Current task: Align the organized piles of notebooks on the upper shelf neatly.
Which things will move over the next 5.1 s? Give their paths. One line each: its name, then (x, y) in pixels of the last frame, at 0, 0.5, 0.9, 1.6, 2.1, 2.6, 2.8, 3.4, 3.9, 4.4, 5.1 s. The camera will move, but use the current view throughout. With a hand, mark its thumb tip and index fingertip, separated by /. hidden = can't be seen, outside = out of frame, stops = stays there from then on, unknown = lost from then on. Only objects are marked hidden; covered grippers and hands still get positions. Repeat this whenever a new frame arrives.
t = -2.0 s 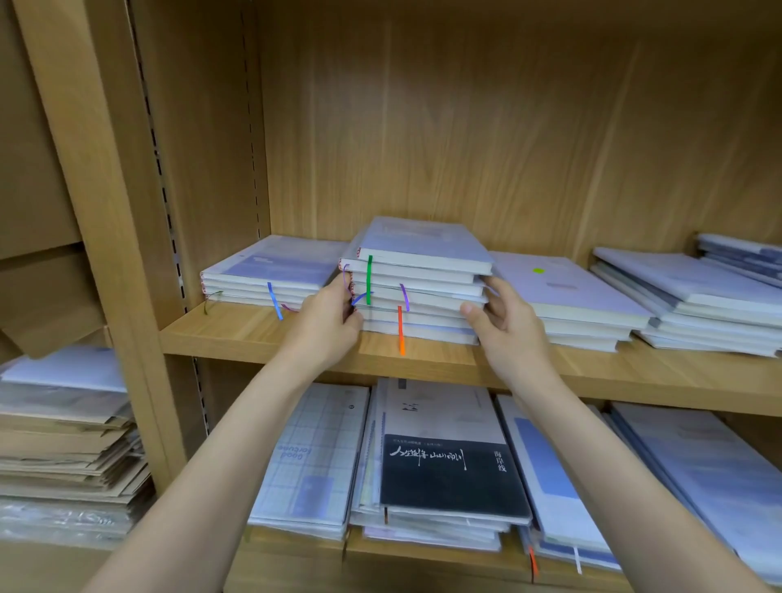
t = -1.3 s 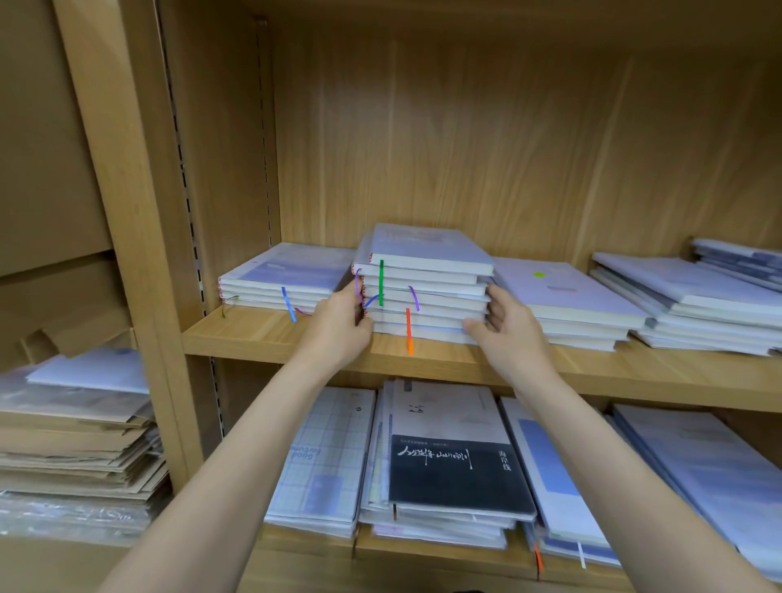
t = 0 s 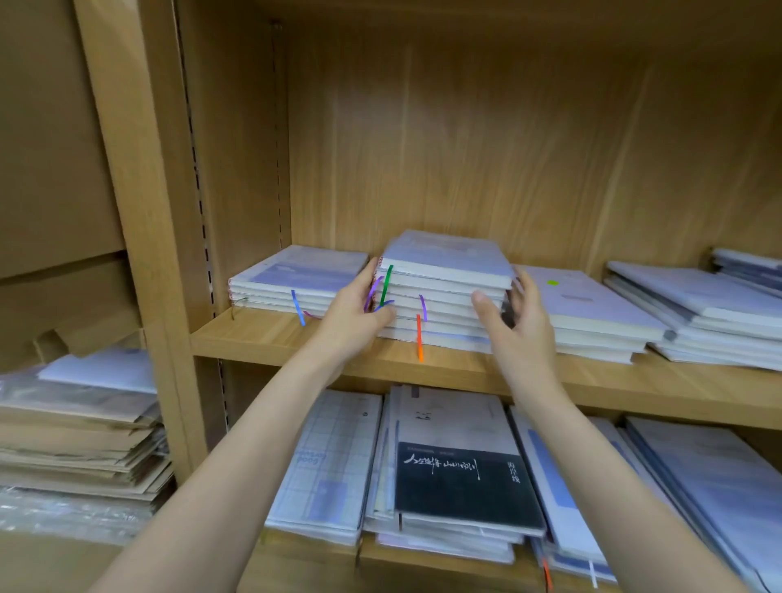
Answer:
left hand: (394, 315)/(380, 261) (405, 272)/(389, 234) (406, 274)/(392, 235) (379, 280)/(382, 255) (375, 280)/(381, 260) (389, 315)/(391, 272) (389, 314)/(391, 273) (393, 296)/(389, 257) (387, 290)/(391, 256) (386, 328)/(399, 302) (384, 335)/(386, 303)
right hand: (475, 290)/(502, 260) (503, 273)/(501, 250) (506, 272)/(505, 248) (500, 279)/(488, 296) (500, 278)/(493, 306) (486, 305)/(503, 271) (484, 305)/(501, 272) (487, 308)/(503, 271) (490, 308)/(502, 277) (475, 335)/(480, 291) (482, 347)/(478, 301)

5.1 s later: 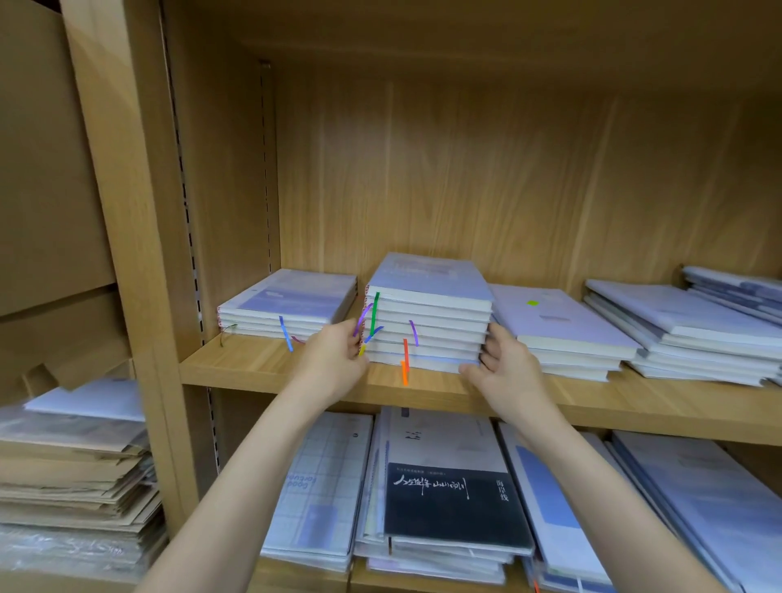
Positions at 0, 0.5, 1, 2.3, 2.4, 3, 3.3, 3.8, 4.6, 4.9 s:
tall stack of lavender notebooks with colorful ribbons: (429, 311) (430, 311) (427, 311) (426, 311) (425, 311) (428, 310) (419, 306) stops
left hand: (369, 359)/(372, 327) (371, 356)/(373, 334) (366, 350)/(367, 335) (398, 344)/(368, 276) (395, 346)/(368, 277) (364, 356)/(366, 290) (360, 347)/(353, 282) (358, 337)/(348, 274) (355, 334)/(351, 282) (362, 332)/(353, 277)
right hand: (464, 369)/(460, 324) (460, 369)/(469, 329) (461, 365)/(477, 323) (467, 293)/(478, 272) (468, 290)/(477, 269) (464, 367)/(473, 287) (455, 362)/(463, 283) (454, 345)/(471, 273) (447, 336)/(456, 305) (446, 337)/(469, 288)

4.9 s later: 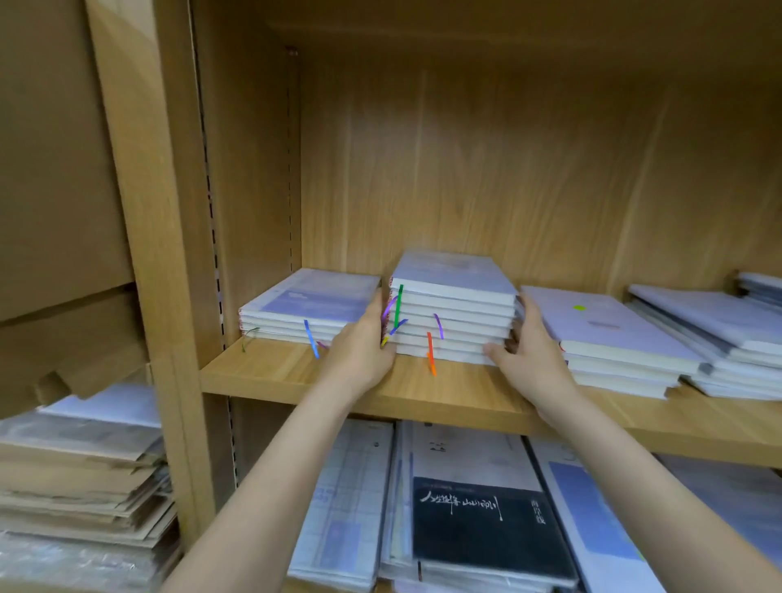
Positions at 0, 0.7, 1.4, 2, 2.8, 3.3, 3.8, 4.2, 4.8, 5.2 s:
left hand: (392, 339)/(382, 278) (398, 336)/(398, 271) (494, 329)/(513, 297) (542, 386)/(523, 318) (539, 367)/(531, 318) (527, 370)/(533, 331) (533, 370)/(538, 334) (537, 359)/(541, 348) (550, 352)/(550, 325) (551, 359)/(553, 329)
right hand: (484, 346)/(509, 292) (496, 323)/(517, 282) (682, 352)/(676, 314) (645, 357)/(645, 327) (630, 369)/(642, 322) (637, 380)/(644, 326) (636, 382)/(640, 331) (631, 381)/(630, 322) (638, 366)/(645, 321) (643, 369)/(653, 319)

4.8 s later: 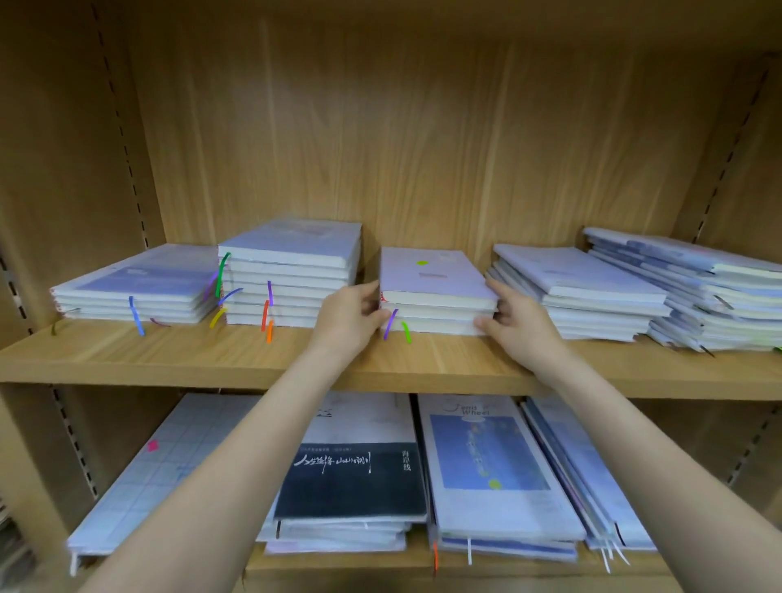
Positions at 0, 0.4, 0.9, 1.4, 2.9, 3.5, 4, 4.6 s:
stack of thin pale lavender notebooks: (579, 290) (579, 290) (579, 290) (576, 295) (590, 310) (586, 309) (590, 310) (584, 307)
left hand: (388, 311)/(394, 285) (389, 317)/(395, 288) (513, 328)/(523, 300) (523, 335)/(521, 311) (514, 349)/(509, 303) (531, 362)/(525, 287) (551, 355)/(527, 278) (527, 341)/(525, 277)
right hand: (473, 318)/(485, 276) (473, 320)/(487, 274) (635, 343)/(671, 299) (602, 336)/(651, 275) (624, 360)/(639, 325) (619, 330)/(650, 289) (625, 323)/(658, 292) (626, 318)/(647, 286)

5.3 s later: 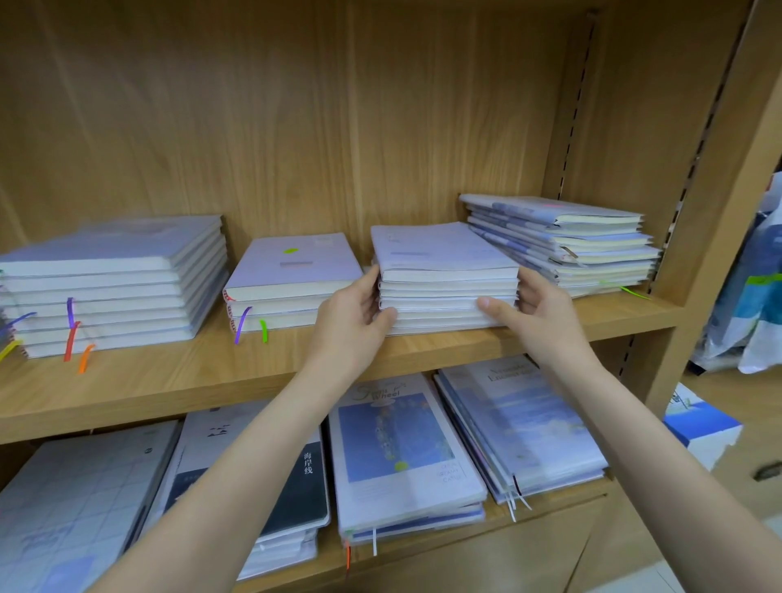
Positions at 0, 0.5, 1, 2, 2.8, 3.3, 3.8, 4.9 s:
stack of thin pale lavender notebooks: (444, 276) (443, 276) (444, 275) (443, 276) (434, 276) (436, 277) (434, 263) (436, 260)
left hand: (390, 309)/(383, 256) (391, 310)/(380, 256) (386, 316)/(381, 266) (360, 298)/(379, 262) (366, 327)/(392, 291) (376, 331)/(391, 302) (377, 308)/(385, 298) (416, 305)/(401, 243)
right hand: (478, 301)/(488, 266) (484, 302)/(503, 269) (481, 295)/(492, 255) (501, 279)/(502, 252) (477, 258)/(460, 260) (483, 320)/(482, 245) (476, 297)/(483, 231) (482, 242)/(477, 237)

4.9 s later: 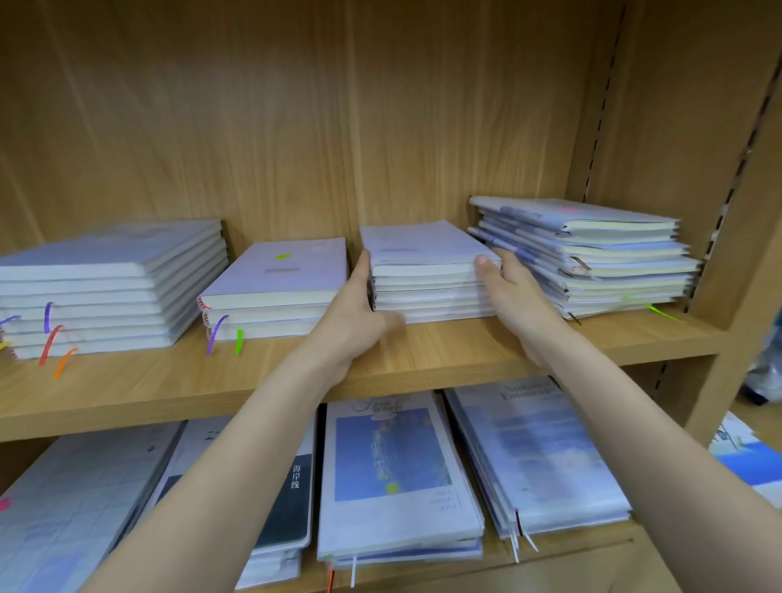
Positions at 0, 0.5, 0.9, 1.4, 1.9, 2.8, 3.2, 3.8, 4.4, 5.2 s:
left hand: (404, 318)/(392, 250) (395, 319)/(390, 256) (382, 320)/(394, 272) (367, 319)/(380, 281) (359, 314)/(367, 273) (376, 315)/(376, 275) (367, 319)/(373, 271) (368, 320)/(376, 284) (371, 317)/(365, 261) (371, 327)/(378, 280)
right hand: (481, 250)/(480, 243) (485, 255)/(483, 230) (474, 267)/(486, 238) (462, 311)/(467, 243) (464, 310)/(473, 241) (462, 311)/(480, 244) (459, 312)/(480, 245) (471, 286)/(490, 241) (479, 305)/(488, 243) (474, 302)/(486, 250)

